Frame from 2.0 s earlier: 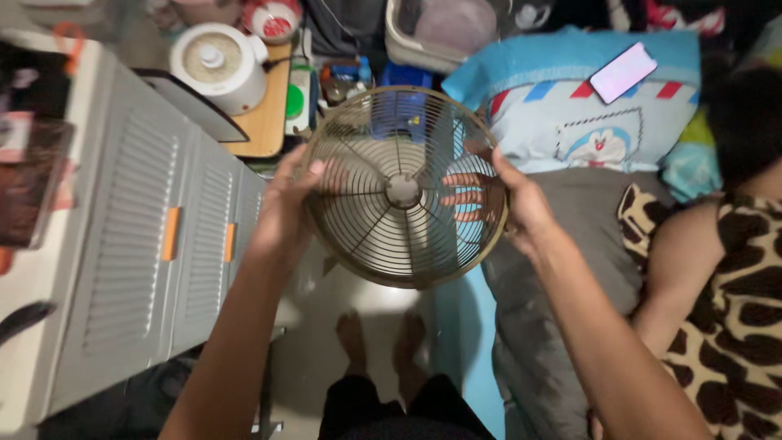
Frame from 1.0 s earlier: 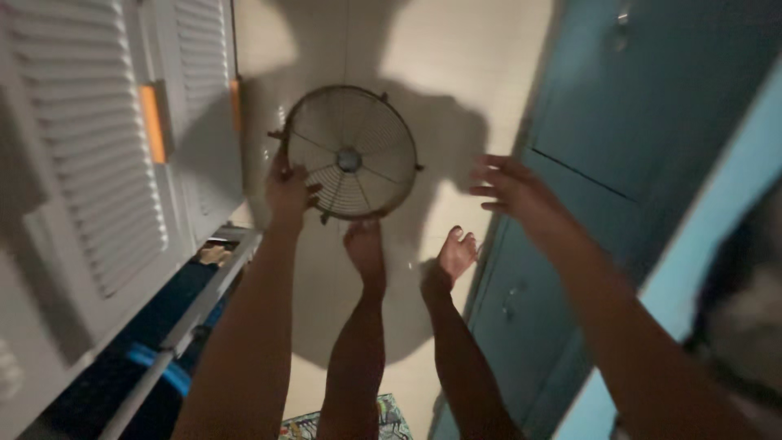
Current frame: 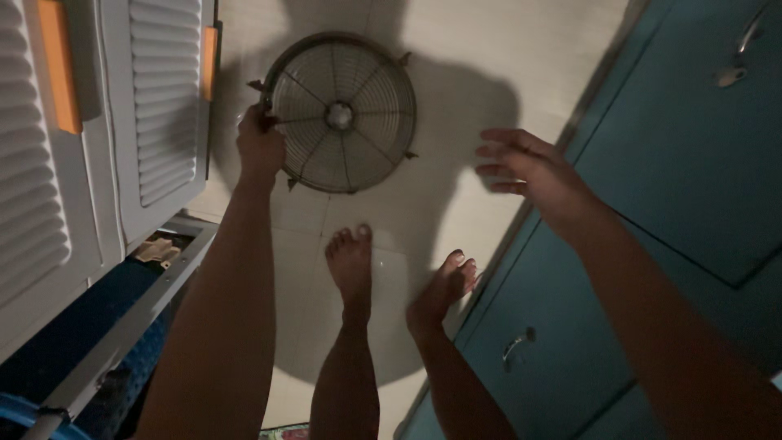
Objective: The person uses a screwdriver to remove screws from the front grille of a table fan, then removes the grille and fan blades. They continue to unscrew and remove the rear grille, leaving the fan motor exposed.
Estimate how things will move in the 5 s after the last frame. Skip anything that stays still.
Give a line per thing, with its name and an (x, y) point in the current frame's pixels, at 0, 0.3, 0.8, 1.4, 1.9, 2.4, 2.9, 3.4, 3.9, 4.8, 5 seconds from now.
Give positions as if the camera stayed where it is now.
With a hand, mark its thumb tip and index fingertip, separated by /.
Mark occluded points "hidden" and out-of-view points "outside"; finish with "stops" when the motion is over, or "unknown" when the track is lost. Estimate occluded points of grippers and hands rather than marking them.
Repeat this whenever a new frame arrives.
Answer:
round wire front fan grille: (340, 115) (146, 283) stops
left hand: (270, 131)/(269, 101) (283, 113)/(256, 97) (318, 190)/(324, 168) unknown
right hand: (497, 147)/(482, 138) (499, 157)/(487, 146) (481, 202)/(466, 187) unknown

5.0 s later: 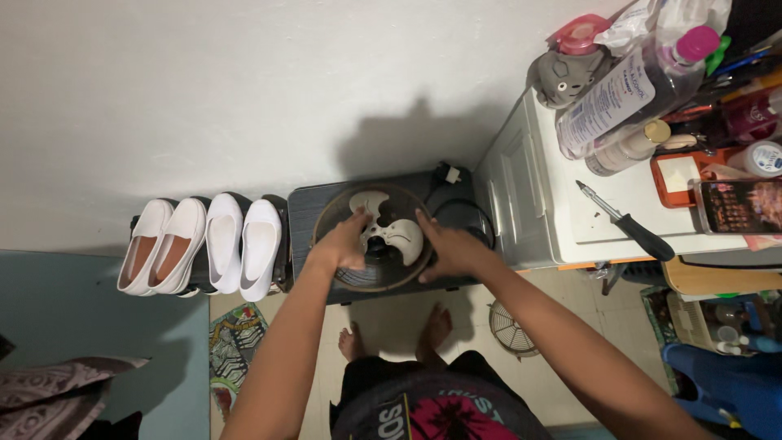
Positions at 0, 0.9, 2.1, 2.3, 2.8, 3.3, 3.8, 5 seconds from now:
table fan with white blades and rear grille: (373, 236) (379, 230) (374, 227) (374, 227) (374, 227) (374, 227) (389, 231) (389, 236)
black-handled screwdriver: (626, 222) (640, 206) (449, 237) (436, 248) (443, 254) (455, 261) (430, 262) (398, 270)
left hand: (356, 267)/(371, 215) (381, 253)/(374, 212) (418, 211)/(425, 190) (415, 215)/(425, 210) (416, 259)/(423, 223) (376, 253)/(371, 247) (381, 239)/(375, 223) (385, 248)/(383, 232)
right hand: (424, 284)/(421, 209) (625, 215)/(638, 185) (454, 244)/(448, 226) (445, 249)/(428, 252) (449, 258)/(440, 270) (461, 275)/(447, 258) (432, 273)/(430, 254) (397, 280)/(400, 263)

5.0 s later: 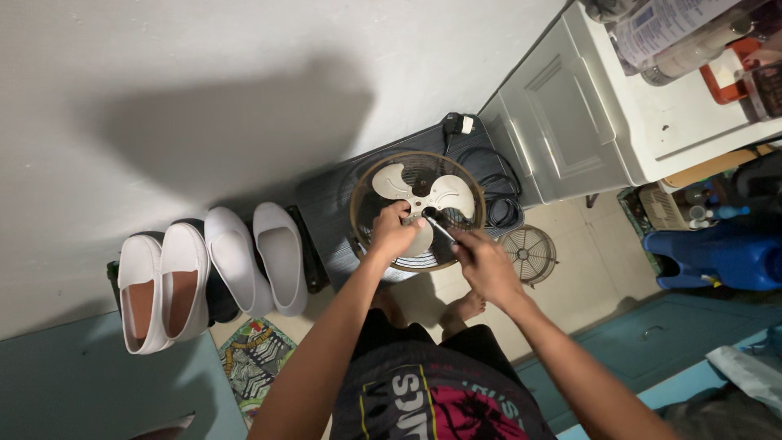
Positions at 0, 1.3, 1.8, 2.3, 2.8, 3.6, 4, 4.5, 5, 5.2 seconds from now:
right hand: (455, 248)/(450, 231) (447, 248)/(445, 231) (460, 247)/(476, 225) (470, 260)/(453, 270) (454, 262)/(456, 280) (464, 254)/(450, 270) (454, 270)/(463, 259) (462, 257)/(465, 275) (465, 253)/(445, 269) (461, 261)/(460, 268)

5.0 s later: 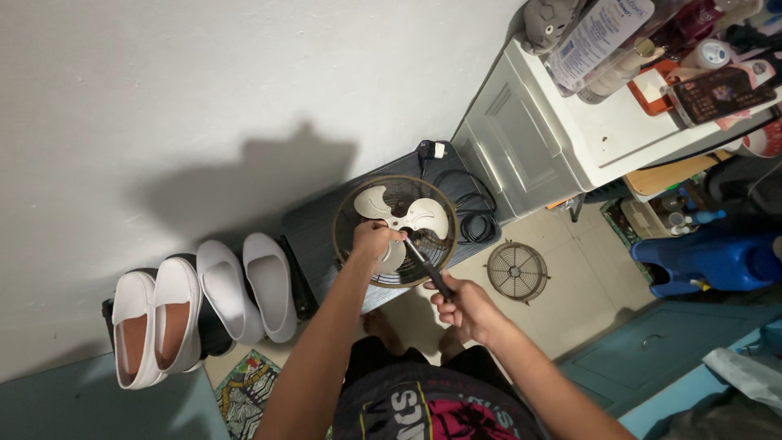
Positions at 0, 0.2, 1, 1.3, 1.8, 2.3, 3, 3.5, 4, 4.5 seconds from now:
table fan with white blades and rear grille: (396, 227) (395, 228) (392, 228) (393, 228) (393, 230) (394, 229) (395, 228) (393, 227) (381, 231) (377, 229)
black-handled screwdriver: (429, 268) (432, 262) (428, 264) (428, 263) (425, 270) (430, 265) (433, 261) (424, 261) (423, 261) (438, 252)
left hand: (403, 235)/(390, 230) (402, 236)/(392, 231) (401, 236)/(393, 232) (401, 236)/(391, 231) (401, 238)/(390, 231) (401, 239)/(391, 233) (403, 237)/(393, 232) (400, 232)/(386, 231) (388, 233)/(377, 226) (388, 233)/(380, 234)
right hand: (443, 270)/(424, 286) (439, 277)/(440, 285) (442, 275)/(434, 289) (437, 284)/(449, 264) (439, 277)/(426, 291) (436, 285)/(451, 263) (444, 285)/(456, 275) (431, 276)/(436, 277) (425, 274)/(432, 265) (446, 264)/(449, 256)

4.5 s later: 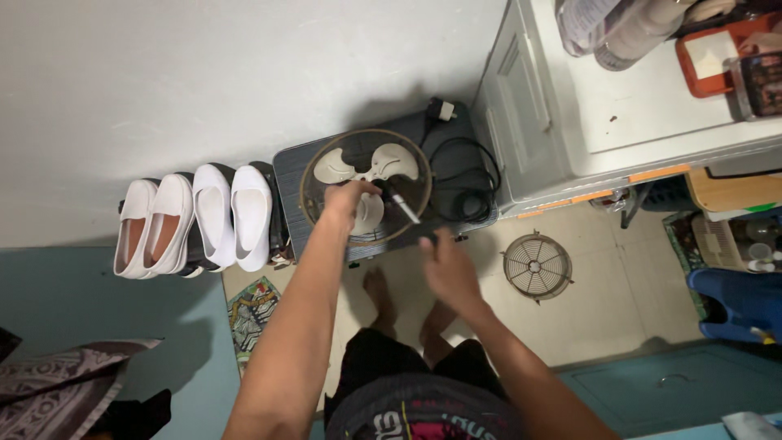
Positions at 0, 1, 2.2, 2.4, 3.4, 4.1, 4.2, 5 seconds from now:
black-handled screwdriver: (420, 224) (390, 154) (519, 163) (574, 170) (744, 62) (736, 93) (737, 120) (684, 125)
left hand: (374, 191)/(368, 190) (377, 201)/(377, 188) (392, 204)/(381, 195) (389, 197)/(368, 189) (380, 200)/(349, 197) (384, 201)/(354, 196) (387, 201)/(353, 193) (390, 206)/(359, 187)
right hand: (423, 239)/(435, 231) (374, 189)/(384, 181) (480, 193)/(507, 194) (510, 204)/(545, 205) (646, 93)/(695, 109) (685, 107)/(699, 133) (699, 117)/(725, 146) (683, 110)/(730, 78)

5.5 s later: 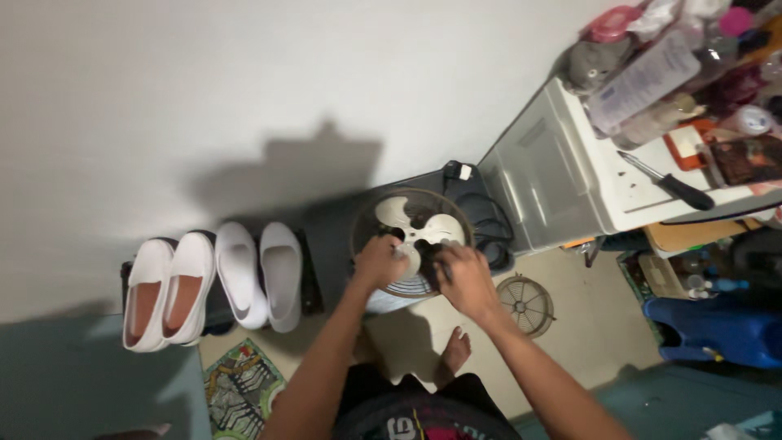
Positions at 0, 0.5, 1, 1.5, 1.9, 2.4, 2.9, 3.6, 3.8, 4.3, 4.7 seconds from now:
table fan with white blades and rear grille: (413, 238) (408, 246) (408, 251) (405, 252) (415, 248) (410, 249) (417, 241) (396, 247) (391, 243) (377, 249) (383, 259)
left hand: (404, 260)/(394, 244) (360, 255)/(346, 230) (361, 268)/(346, 233) (377, 255)/(377, 229) (384, 250)/(373, 213) (383, 221)/(391, 194) (374, 254)/(405, 225) (345, 233)/(345, 219) (326, 240)/(329, 232) (328, 250)/(326, 250) (336, 242)/(332, 247)
right hand: (439, 266)/(440, 257) (437, 285)/(454, 277) (426, 294)/(449, 293) (417, 285)/(439, 292) (431, 298)/(443, 303) (438, 289)/(454, 270) (432, 286)/(432, 261) (412, 219)/(401, 220) (417, 230)/(407, 226) (411, 255)/(400, 253) (430, 277)/(421, 276)

